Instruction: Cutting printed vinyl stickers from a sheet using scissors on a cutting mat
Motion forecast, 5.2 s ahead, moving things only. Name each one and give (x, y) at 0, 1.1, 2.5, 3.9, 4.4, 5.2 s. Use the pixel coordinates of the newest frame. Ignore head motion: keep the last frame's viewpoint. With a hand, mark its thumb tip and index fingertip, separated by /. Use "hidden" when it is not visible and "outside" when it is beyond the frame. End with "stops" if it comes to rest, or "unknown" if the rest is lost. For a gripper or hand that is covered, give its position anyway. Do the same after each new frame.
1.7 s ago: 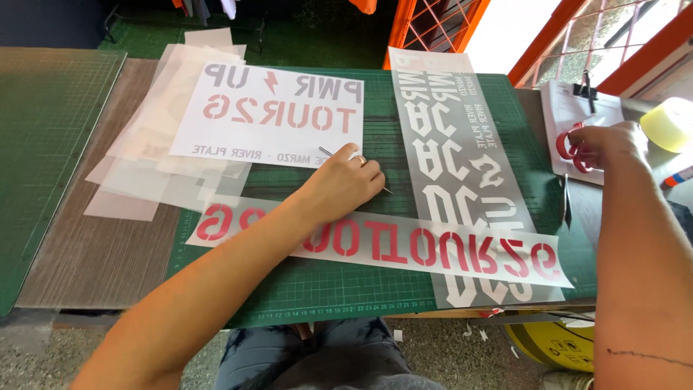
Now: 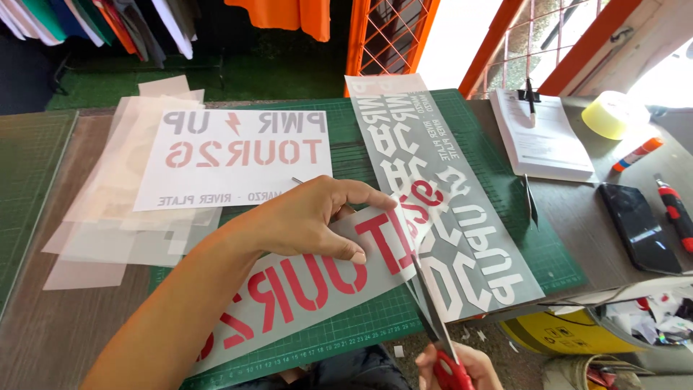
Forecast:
red-handled scissors: (439, 330) (417, 327) (415, 327) hidden hidden (434, 301)
red TOUR26 vinyl strip: (301, 288) (297, 304) (295, 310) (390, 355) (393, 355) (311, 294)
red TOUR26 vinyl strip: (420, 206) (410, 216) (414, 216) (445, 200) (442, 200) (431, 215)
left hand: (364, 259)/(396, 207) (360, 284)/(392, 230) (364, 288)/(395, 232) (394, 270)/(388, 260) (395, 271)/(389, 261) (360, 232)/(380, 219)
right hand: (432, 370)/(418, 357) (429, 380)/(394, 346) (413, 371)/(392, 351) unknown

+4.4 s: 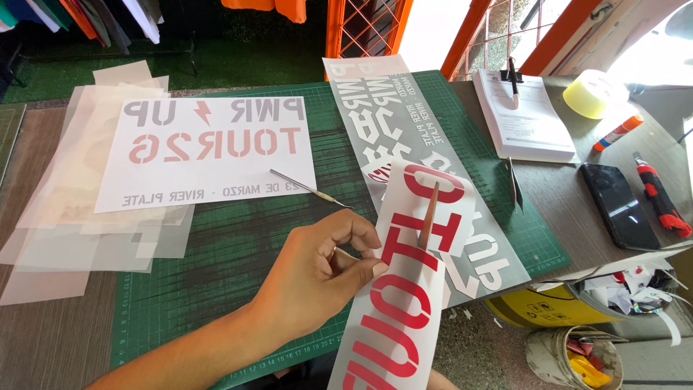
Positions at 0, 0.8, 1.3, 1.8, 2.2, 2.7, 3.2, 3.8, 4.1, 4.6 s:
red-handled scissors: hidden (424, 292) (424, 294) (426, 299) (483, 296) (532, 286) (486, 320) (560, 326) (494, 308) (511, 298)
red TOUR26 vinyl strip: (384, 352) (294, 294) (295, 300) (296, 303) (276, 300) (345, 312) (348, 269) (350, 238) (358, 244) (397, 246)
red TOUR26 vinyl strip: (431, 190) (419, 206) (407, 211) (399, 210) (371, 233) (371, 233) (371, 233) (371, 233) (396, 260) (435, 262)
left hand: (384, 265)/(376, 256) (345, 227)/(366, 212) (353, 237)/(371, 223) (351, 238)/(370, 222) (333, 228)/(338, 218) (325, 328)/(351, 289) (350, 155)/(336, 169) (353, 180)/(365, 168) (344, 261)/(335, 210) (378, 267)/(378, 261)

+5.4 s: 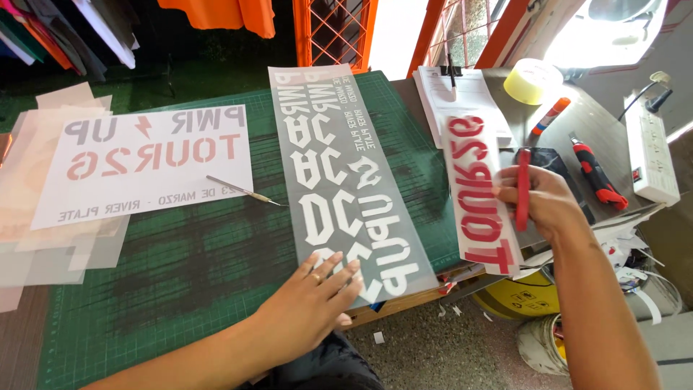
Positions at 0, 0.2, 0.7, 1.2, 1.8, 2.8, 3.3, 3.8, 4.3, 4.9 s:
red-handled scissors: (524, 168) (459, 157) (483, 152) (444, 357) (404, 329) (403, 329) (402, 326) (397, 310) stops
red TOUR26 vinyl strip: (480, 193) (428, 183) (441, 174) stops
red TOUR26 vinyl strip: (485, 196) (432, 186) (446, 176) stops
left hand: (348, 322)/(359, 285) (323, 331)/(338, 298) (328, 312)/(331, 295) (338, 297)/(339, 277) (343, 311)/(341, 288) (342, 312)/(342, 292) (340, 311)/(341, 295) (333, 310)/(341, 300) stops
right hand: (493, 192)/(498, 179) (444, 183)/(444, 168) (466, 170)/(481, 156) outside (402, 368)/(388, 361) (397, 367)/(386, 359) (398, 368)/(387, 362) (394, 348)/(377, 342) (393, 352)/(378, 344) (391, 345)/(376, 346)

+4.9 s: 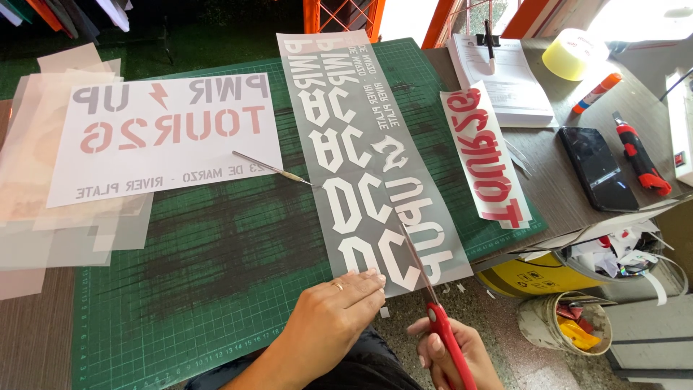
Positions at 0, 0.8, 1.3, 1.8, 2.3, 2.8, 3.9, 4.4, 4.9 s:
red-handled scissors: (432, 296) (435, 293) (430, 292) (430, 290) (435, 287) (433, 285) (431, 288) (483, 341) (452, 308)
long translucent sheet with white lettering: (360, 159) (364, 170) (364, 172) (363, 174) (368, 185) (370, 195) (370, 192) (338, 188) (308, 192)
left hand: (375, 305)/(382, 293) (380, 318)/(387, 313) (381, 325)/(390, 317) (385, 326)/(391, 320) (392, 350)/(398, 345) (402, 369)/(408, 366) (389, 363)/(397, 356) (243, 346)/(260, 325) outside/(260, 318)
right hand: (428, 334)/(408, 334) (421, 320)/(408, 326) (408, 321)/(419, 339) (412, 318)/(414, 347) (416, 324)/(422, 343) (425, 321)/(414, 319) (420, 336)/(419, 333) outside/(472, 363) (485, 348)/(450, 333)

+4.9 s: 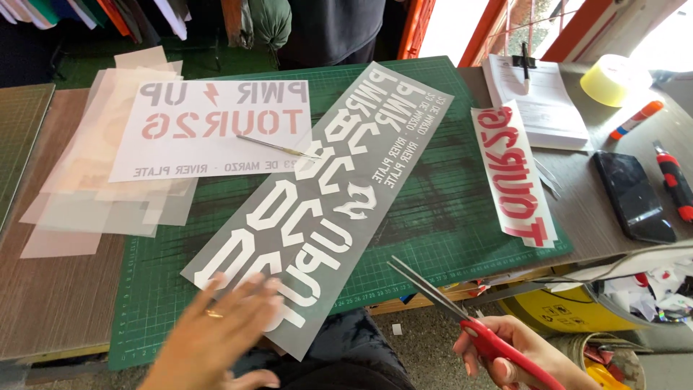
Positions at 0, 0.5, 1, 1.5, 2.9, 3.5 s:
red-handled scissors: (463, 319) (433, 294) (394, 301) (389, 299) (378, 292) (394, 317)
long translucent sheet with white lettering: (334, 190) (324, 201) (313, 210) (309, 209) (306, 212) (299, 211)
left hand: (283, 374)/(278, 298) (254, 341)/(278, 317) (241, 356)/(258, 336) (240, 366)/(258, 336) (241, 366)/(257, 342) (234, 358)/(253, 342)
right hand: (494, 361)/(460, 344) (466, 331)/(422, 330) (415, 331)/(387, 335) (407, 329)/(382, 336) (391, 322)/(379, 337) (382, 359)/(392, 352)

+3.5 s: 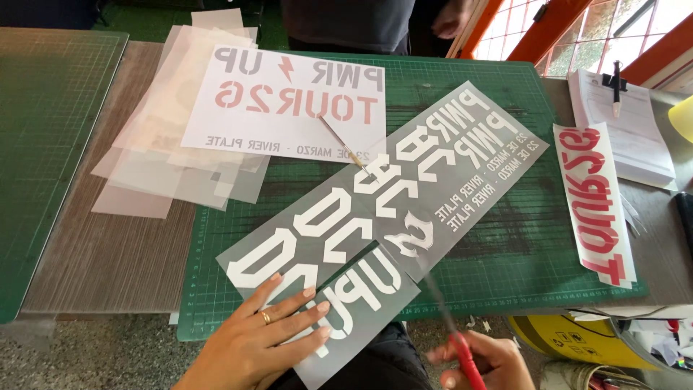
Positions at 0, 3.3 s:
long translucent sheet with white lettering: (390, 211) (491, 167)
white UP UP vinyl piece: (352, 314) (510, 313)
left hand: (308, 350)/(326, 337) (481, 315)/(553, 278)

